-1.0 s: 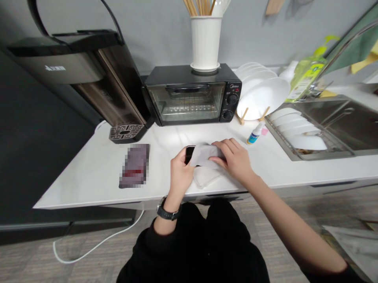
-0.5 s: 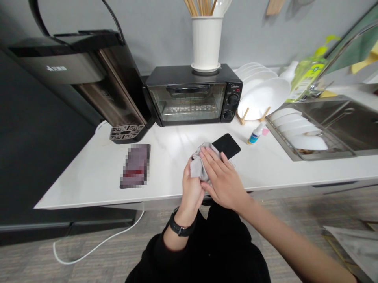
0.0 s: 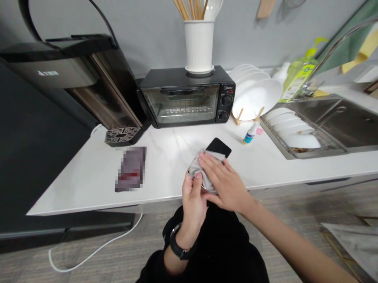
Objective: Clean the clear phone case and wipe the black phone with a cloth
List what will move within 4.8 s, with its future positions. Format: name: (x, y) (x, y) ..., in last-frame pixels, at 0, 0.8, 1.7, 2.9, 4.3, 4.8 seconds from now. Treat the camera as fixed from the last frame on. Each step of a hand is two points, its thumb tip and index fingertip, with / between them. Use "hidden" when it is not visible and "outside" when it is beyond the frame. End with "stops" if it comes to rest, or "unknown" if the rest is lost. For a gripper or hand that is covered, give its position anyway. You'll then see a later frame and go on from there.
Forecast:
black smartphone: (211, 159) (214, 155) (214, 159) (202, 158) (207, 152) (207, 149)
light grey cleaning cloth: (204, 169) (219, 168) (227, 160) (213, 166) (216, 151) (216, 160)
left hand: (201, 170)/(199, 163) (208, 171)/(206, 158) (209, 176)/(199, 155) (205, 141)/(212, 128) (216, 136)/(215, 130) (218, 131)/(216, 123)
right hand: (203, 187)/(204, 153) (219, 159)/(218, 164) (217, 156)/(218, 160) (206, 167)/(207, 163) (211, 155)/(209, 152) (208, 160)/(213, 161)

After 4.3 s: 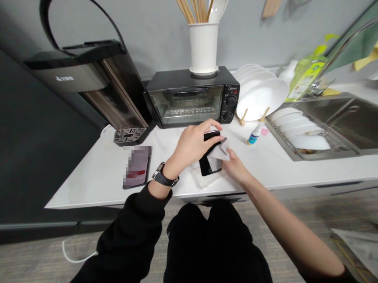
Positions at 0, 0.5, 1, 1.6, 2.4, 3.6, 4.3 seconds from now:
black smartphone: (211, 153) (210, 151) (210, 162) (202, 153) (207, 150) (214, 156) (206, 157)
light grey cleaning cloth: (220, 153) (220, 161) (224, 149) (202, 168) (206, 167) (218, 144) (209, 144)
left hand: (220, 137)/(218, 131) (221, 132)/(219, 125) (212, 162)/(214, 149) (184, 146)/(199, 142) (193, 139)/(209, 141) (214, 146)/(204, 127) (192, 138)/(210, 132)
right hand: (214, 156)/(213, 153) (212, 161)/(216, 162) (215, 151)/(216, 148) (197, 179)/(190, 162) (204, 175)/(198, 152) (225, 137)/(209, 137) (199, 166)/(207, 135)

